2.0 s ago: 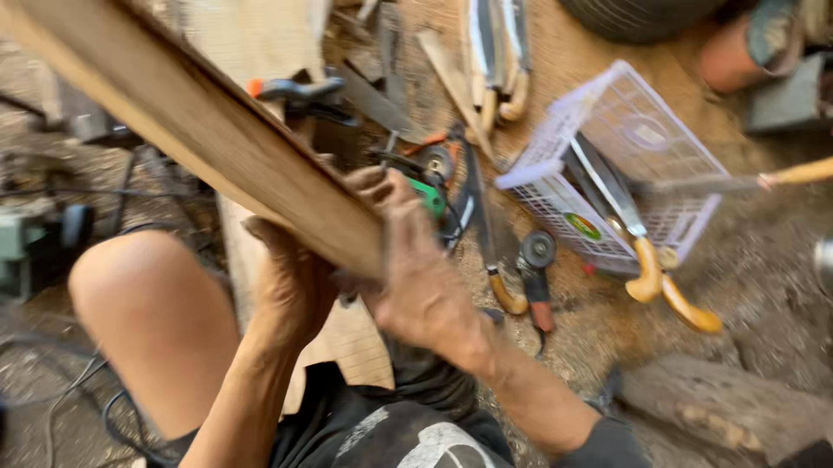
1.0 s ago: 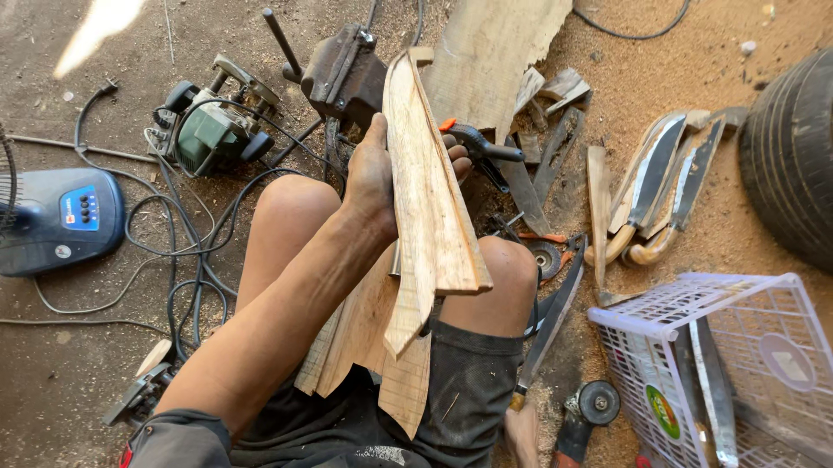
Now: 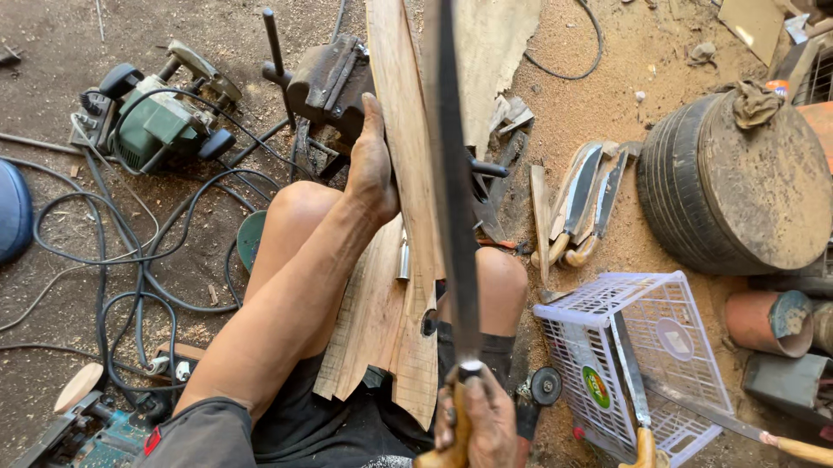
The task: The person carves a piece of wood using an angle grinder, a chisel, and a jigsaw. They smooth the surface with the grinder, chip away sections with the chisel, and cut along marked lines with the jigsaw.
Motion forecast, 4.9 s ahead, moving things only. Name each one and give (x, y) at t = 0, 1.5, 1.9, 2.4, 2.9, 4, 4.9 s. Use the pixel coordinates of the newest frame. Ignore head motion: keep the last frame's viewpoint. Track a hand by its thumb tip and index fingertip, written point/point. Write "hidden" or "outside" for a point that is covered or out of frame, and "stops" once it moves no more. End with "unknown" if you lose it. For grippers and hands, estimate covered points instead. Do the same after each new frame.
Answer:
carved wooden sheath halves: (401, 130) (425, 203) (417, 195) (347, 123) (359, 140) (350, 132) (663, 209)
machete with curved wooden handle: (456, 221) (417, 336) (416, 332) (384, 181) (387, 182) (374, 203) (677, 253)
left hand: (359, 96)/(440, 110) (411, 118)/(413, 132) (398, 118)/(401, 131) (369, 122)/(395, 120) (369, 113)/(399, 118) (363, 127)/(389, 127) (469, 202)/(460, 187)
right hand: (476, 382)/(455, 381) (437, 310)/(386, 300) (430, 314)/(382, 302) (415, 314)/(389, 315) (421, 307)/(376, 326) (392, 365)/(370, 347) (613, 295)/(603, 295)

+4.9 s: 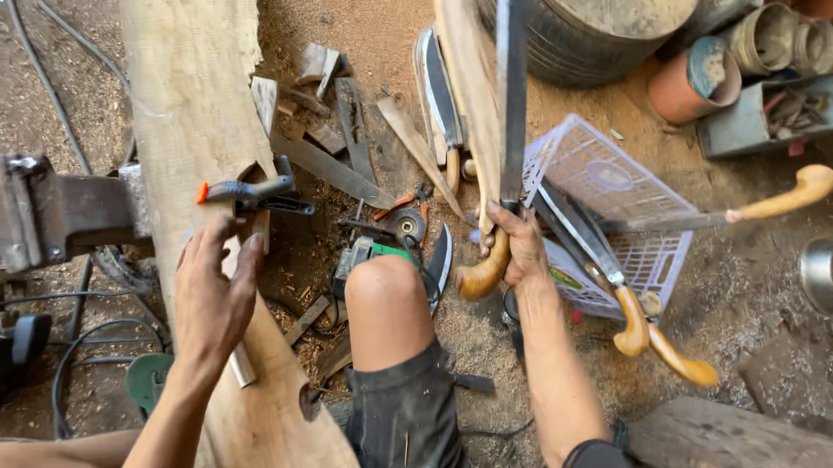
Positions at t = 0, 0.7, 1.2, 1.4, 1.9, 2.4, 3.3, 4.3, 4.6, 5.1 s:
carved wooden sheath halves: (469, 91) (372, 77) (403, 85) (437, 74) (451, 76) (428, 84) stops
machete with curved wooden handle: (512, 130) (411, 108) (431, 108) (456, 104) (463, 88) (439, 102) stops
metal chisel: (239, 361) (239, 361) (239, 361) (239, 361) (239, 361) (216, 303) (228, 325) stops
narrow tapered wood strip: (416, 149) (416, 149) (416, 149) (416, 149) (416, 149) (403, 144) (351, 110) (295, 117) stops
small wood offcut block: hidden hidden hidden hidden (339, 335) (339, 335) (339, 335) (334, 337) (356, 224) (324, 128)
left hand: (256, 243)/(242, 229) (366, 93)/(420, 96) (427, 101)/(438, 110) (409, 122)/(391, 110) (230, 344)/(229, 318) (239, 325)/(210, 302) (246, 311)/(283, 309) (257, 307)/(283, 309) (248, 329)/(258, 332) (183, 314)/(193, 310)
right hand: (489, 210)/(487, 210) (463, 229)/(445, 223) (448, 203)/(443, 193) (467, 175)/(465, 172) (478, 126)/(477, 128) (423, 176)/(433, 155) (380, 126)/(387, 119) (343, 347)/(327, 332) (363, 231)/(368, 221) (318, 191)/(320, 178)

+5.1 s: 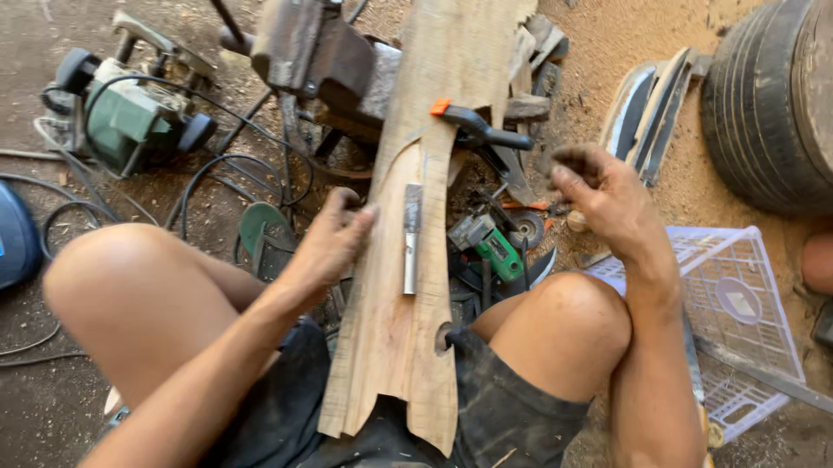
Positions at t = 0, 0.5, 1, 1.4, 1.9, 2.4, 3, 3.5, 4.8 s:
long plank with carved recess: (414, 182) (420, 181) (417, 174) (417, 174) (417, 174) (417, 174) (417, 174) (417, 174) (410, 201)
metal chisel: (411, 238) (410, 221) (389, 216) (343, 172) (383, 64) (388, 63) (375, 98) stops
left hand: (368, 206)/(362, 203) (385, 207)/(375, 198) (376, 194)/(384, 192) (358, 128)/(372, 126) (370, 105)/(392, 69) (372, 118)/(392, 87) (291, 268)/(302, 245) outside/(316, 458) (364, 260)/(356, 247)
right hand: (556, 176)/(552, 162) (388, 268)/(398, 232) (407, 240)/(422, 219) (489, 155)/(492, 162) (547, 121)/(541, 140) (528, 109)/(505, 128) (520, 111)/(494, 128) (507, 117)/(501, 149) (538, 106)/(508, 124)

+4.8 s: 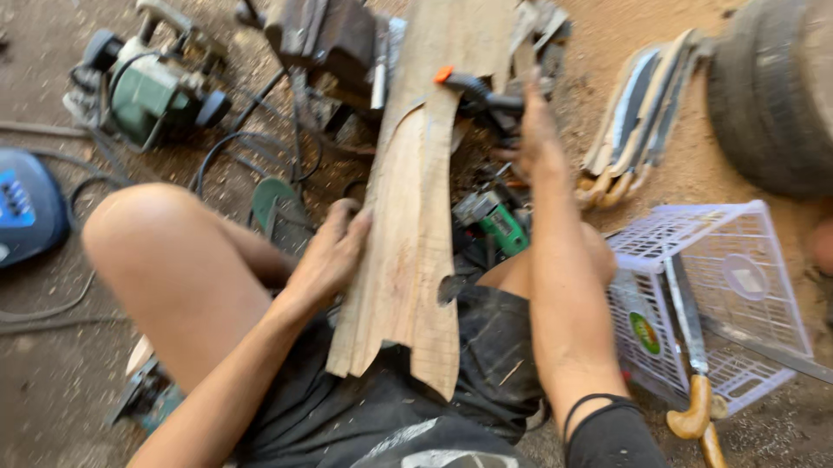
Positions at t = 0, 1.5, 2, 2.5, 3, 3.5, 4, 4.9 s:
long plank with carved recess: (414, 162) (415, 173) (415, 175) (421, 188) (420, 190) stops
black spring clamp with orange tips: (484, 99) (489, 121) (554, 135) (547, 141) (555, 140) (551, 115) (488, 155) (481, 190)
left hand: (370, 217)/(363, 210) (391, 234)/(380, 217) (389, 231)/(375, 216) (392, 260)/(373, 242) (385, 251)/(372, 242) (401, 200)/(383, 192) (399, 203)/(389, 195) (386, 190)/(389, 199)
right hand: (537, 71)/(510, 95) (535, 112)/(523, 127) (608, 133)/(563, 150) (594, 150)/(574, 161) (591, 148)/(560, 159) (558, 140)/(526, 134) (470, 160)/(457, 160) (460, 189)/(450, 194)

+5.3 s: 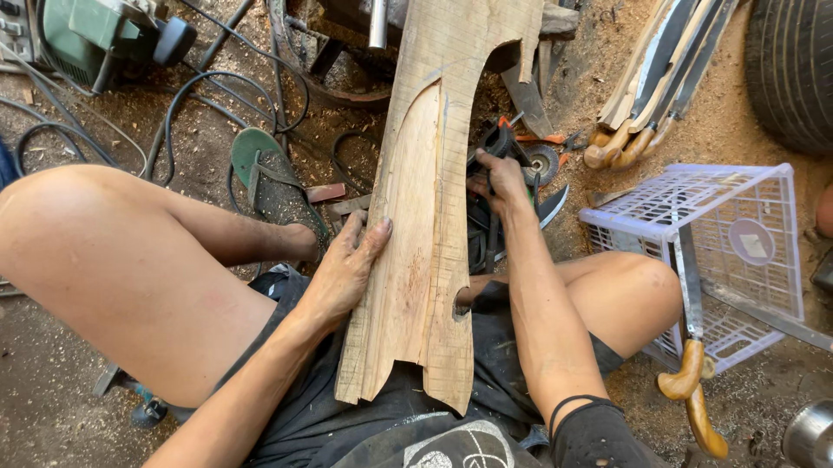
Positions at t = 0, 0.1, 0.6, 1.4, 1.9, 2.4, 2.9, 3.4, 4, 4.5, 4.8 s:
long plank with carved recess: (423, 156) (424, 153) (429, 158) (423, 159) (418, 165) (423, 174) (427, 182) (418, 222) (417, 233) (415, 239) (415, 240)
black spring clamp with orange tips: (495, 143) (490, 145) (501, 227) (501, 227) (501, 227) hidden hidden hidden hidden hidden hidden
green and black jigsaw: (484, 221) (484, 221) (484, 221) (484, 221) (510, 176) (522, 218) outside outside outside outside outside
left hand: (385, 222)/(364, 213) (385, 220)/(366, 208) (404, 180)/(376, 158) (400, 177)/(378, 158) (389, 264)/(374, 242) (393, 270)/(391, 245) (402, 301)/(404, 281) (398, 295)/(401, 278) (401, 306)/(403, 293) (390, 296)/(407, 301) (374, 285)/(403, 293)
right hand: (477, 149)/(471, 157) (470, 156)/(465, 164) (434, 198)/(421, 194) (420, 232)/(434, 228) (453, 219)/(477, 188) (527, 211)/(528, 211) outside/(659, 456) outside outside outside outside

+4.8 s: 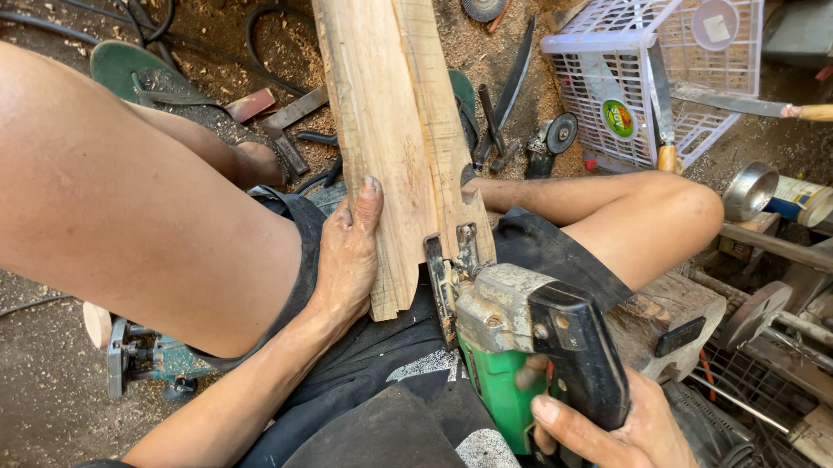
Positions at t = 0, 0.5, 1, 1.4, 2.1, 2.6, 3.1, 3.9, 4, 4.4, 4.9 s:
long plank with carved recess: (393, 117) (394, 120) (395, 121) (394, 120) (394, 125) (393, 121) (390, 103) (383, 96) (381, 90) (373, 40) (374, 64)
green and black jigsaw: (527, 344) (529, 347) (531, 348) (528, 350) (533, 346) (531, 342) (521, 326) (514, 313) (512, 311) (506, 297) (513, 296)
right hand: (547, 405)/(544, 372) (548, 401)/(547, 382) (554, 405)/(551, 385) (550, 408)/(549, 385) (556, 402)/(555, 381) (553, 396)/(552, 374) (541, 381)/(535, 362) (532, 364)/(531, 344) (529, 362)/(528, 342) (514, 345)/(516, 328) (523, 339)/(526, 323)

